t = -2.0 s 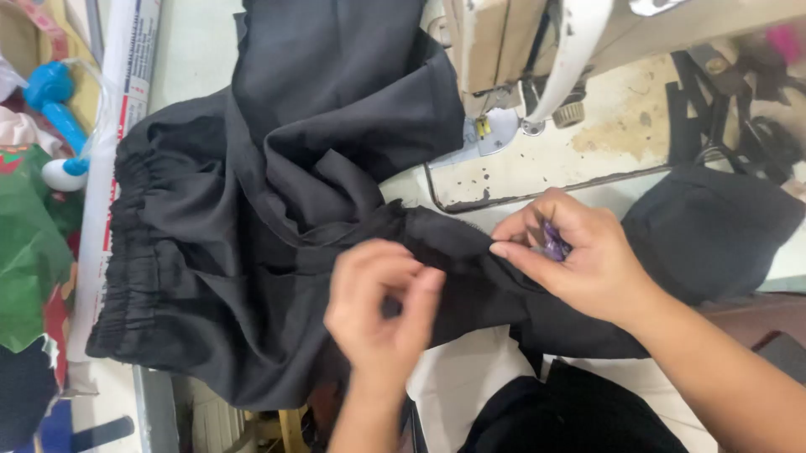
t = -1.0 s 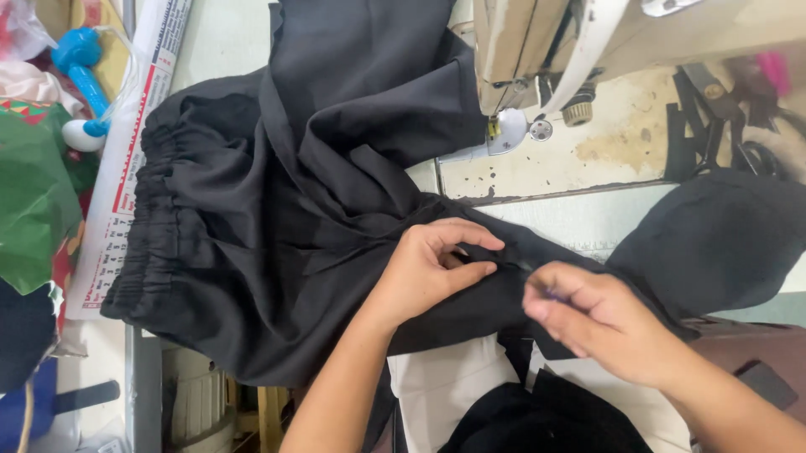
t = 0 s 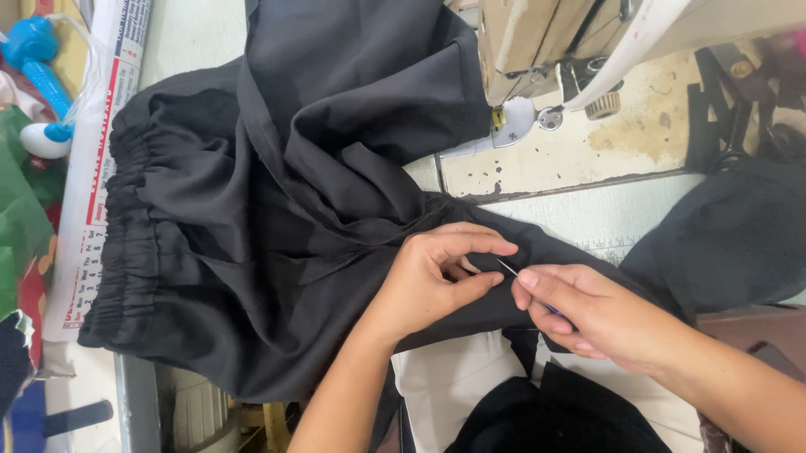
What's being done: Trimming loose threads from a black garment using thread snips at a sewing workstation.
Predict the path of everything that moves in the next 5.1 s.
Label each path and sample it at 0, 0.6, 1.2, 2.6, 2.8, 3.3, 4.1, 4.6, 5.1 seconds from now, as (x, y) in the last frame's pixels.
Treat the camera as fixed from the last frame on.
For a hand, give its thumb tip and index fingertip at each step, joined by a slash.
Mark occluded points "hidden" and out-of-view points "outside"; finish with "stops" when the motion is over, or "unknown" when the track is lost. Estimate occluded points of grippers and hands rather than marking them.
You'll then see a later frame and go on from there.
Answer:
purple thread snips: (534, 291) (537, 297) (535, 295) (527, 291) (525, 289) (530, 294) (527, 292) (536, 299) (579, 262)
left hand: (501, 278)/(514, 249) (501, 283)/(514, 251) (501, 284)/(517, 253) (490, 278)/(518, 255) (492, 279)/(518, 256) (491, 283)/(521, 250) (489, 288)/(526, 246) (455, 246)/(460, 259) (465, 243)/(459, 255)
right hand: (522, 275)/(525, 313) (526, 282)/(532, 320) (524, 279)/(526, 316) (517, 278)/(523, 316) (513, 277)/(519, 313) (521, 281)/(525, 318) (515, 276)/(523, 316) (536, 308)/(546, 325) (535, 263)/(544, 256)

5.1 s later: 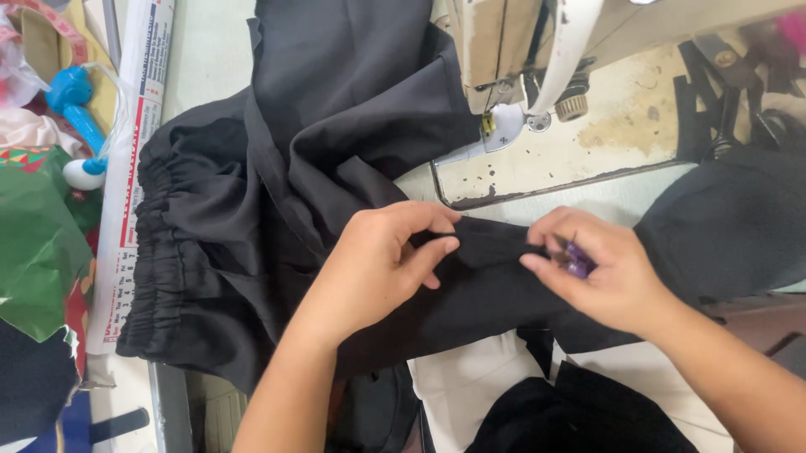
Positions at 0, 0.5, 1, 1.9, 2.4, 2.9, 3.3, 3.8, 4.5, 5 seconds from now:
black trousers: (334, 226) (345, 237) (337, 245) (338, 240) (334, 240) stops
purple thread snips: (570, 257) (571, 280) (543, 241) (524, 303) (517, 297) (515, 299) (514, 298) (515, 294) (508, 292) (508, 294)
left hand: (455, 245)/(449, 256) (435, 260)/(470, 273) (484, 282)/(477, 293) (485, 289)/(504, 268) (489, 293)/(511, 262) (485, 300)/(510, 263) (487, 299)/(511, 261) (429, 265)/(468, 276) (469, 296)/(490, 264) (469, 302)/(492, 271)
right hand: (528, 260)/(537, 253) (538, 288)/(546, 280) (508, 256)/(520, 249) (510, 285)/(514, 322) (506, 284)/(516, 319) (503, 287)/(514, 322) (501, 289)/(513, 324) (509, 292)/(522, 324) (500, 285)/(513, 320) (499, 289)/(515, 323)

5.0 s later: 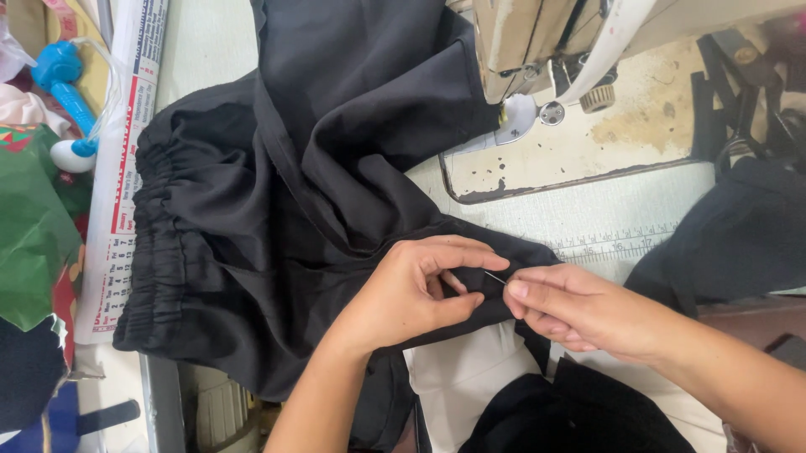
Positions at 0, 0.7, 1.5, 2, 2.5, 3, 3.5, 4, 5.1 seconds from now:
black trousers: (340, 233) (340, 234) (383, 237) (391, 240) (375, 243) (377, 249) (376, 250) (374, 250) (378, 243)
purple thread snips: (519, 291) (521, 291) (578, 269) (583, 263) (577, 310) (555, 301) (547, 297) (552, 302) (565, 252)
left hand: (481, 297)/(507, 266) (474, 289)/(498, 255) (525, 296)/(539, 289) (499, 262)/(532, 267) (517, 274)/(538, 253) (519, 285)/(542, 262) (520, 284)/(544, 261) (519, 289)/(542, 260) (511, 293)/(528, 281)
right hand: (510, 285)/(524, 319) (513, 288)/(526, 317) (547, 271)/(547, 265) (550, 266)/(549, 258) (568, 295)/(553, 325) (544, 288)/(546, 324) (538, 290)/(545, 322) (545, 289)/(547, 327) (541, 260)/(542, 262)

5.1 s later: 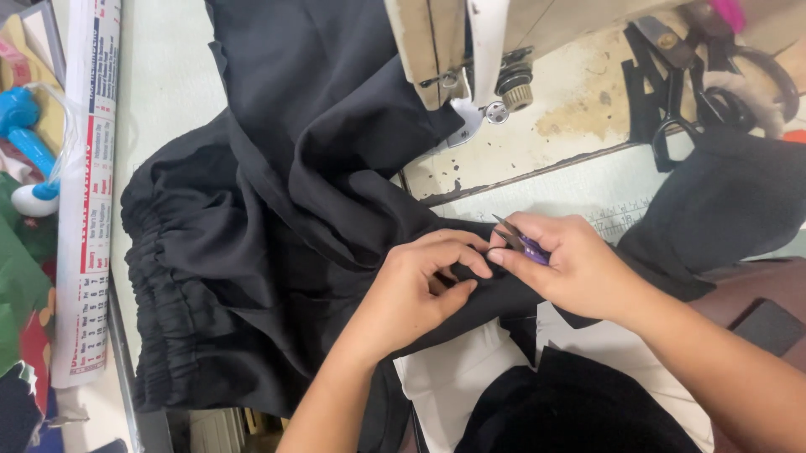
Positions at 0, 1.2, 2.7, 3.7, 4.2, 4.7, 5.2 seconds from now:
purple thread snips: (521, 242) (513, 287) (508, 290) stops
left hand: (471, 286)/(485, 273) (480, 288)/(501, 262) (478, 298)/(504, 256) stops
right hand: (501, 252)/(501, 254) (508, 278)/(512, 318) (499, 276)/(505, 316) (496, 278)/(505, 318) (495, 281)/(506, 318) (490, 279)/(500, 315) (496, 280)/(506, 320)

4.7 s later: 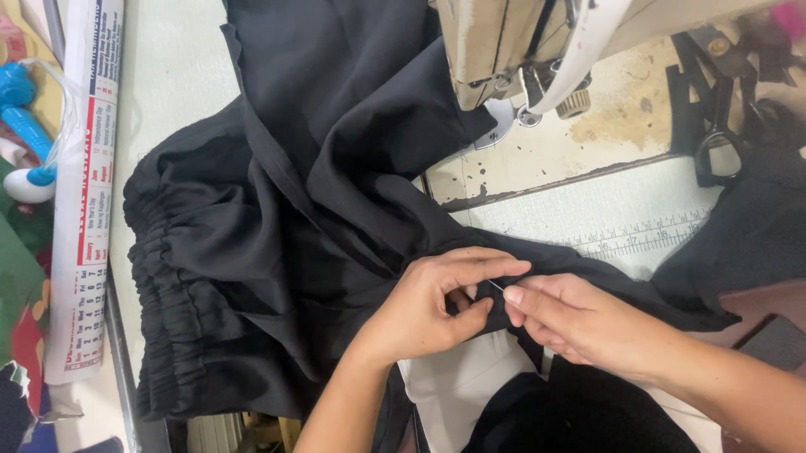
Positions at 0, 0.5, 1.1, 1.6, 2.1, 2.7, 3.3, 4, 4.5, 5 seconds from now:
black trousers: (355, 252) (356, 249) (356, 252) (356, 249) (352, 254) (351, 265) (363, 256) (379, 260) (364, 236) (361, 250)
purple thread snips: (516, 297) (521, 300) (514, 299) (512, 299) (522, 302) (566, 205) (538, 256) (547, 194) (518, 182) (500, 200)
left hand: (486, 302)/(528, 267) (484, 303)/(526, 267) (484, 301)/(527, 265) (482, 303)/(525, 261) (484, 302)/(513, 252) (474, 316)/(446, 317) (466, 289)/(454, 296) (380, 248)/(374, 245) (346, 254)/(343, 280) (434, 250)/(449, 276)
right hand: (509, 288)/(517, 326) (515, 289)/(524, 332) (506, 288)/(519, 326) (506, 290)/(519, 326) (518, 304)/(529, 335) (533, 216)/(543, 218) (509, 252)/(512, 251) (495, 211)/(503, 206) (480, 192)/(477, 202) (464, 209)/(477, 228)

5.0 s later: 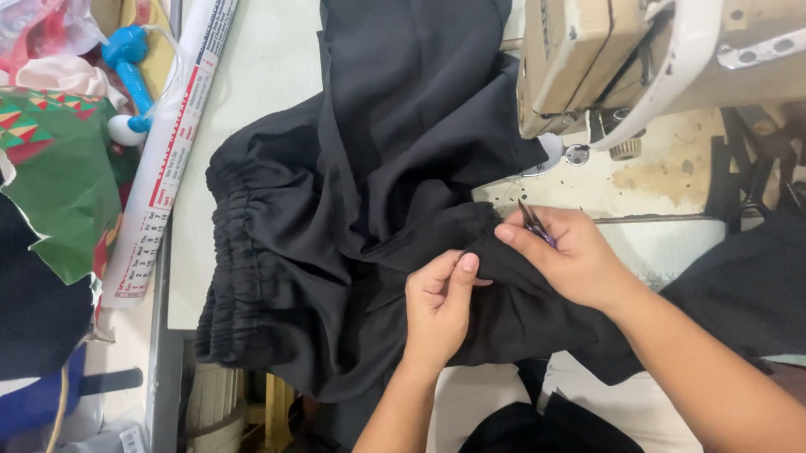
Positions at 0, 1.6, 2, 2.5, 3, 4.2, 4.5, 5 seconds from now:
black trousers: (403, 245) (310, 207) (356, 173) (364, 199) (359, 215) (359, 233) (360, 234) (370, 228)
purple thread snips: (536, 226) hidden (664, 156) (621, 208) (400, 357) (396, 355) (395, 357) (425, 351)
left hand: (471, 257)/(478, 285) (296, 399)/(308, 339) (345, 359)/(364, 360) (371, 362)/(376, 329) (362, 371)/(356, 343) (366, 375)/(363, 349) (368, 374)/(365, 350) (398, 375)/(390, 348)

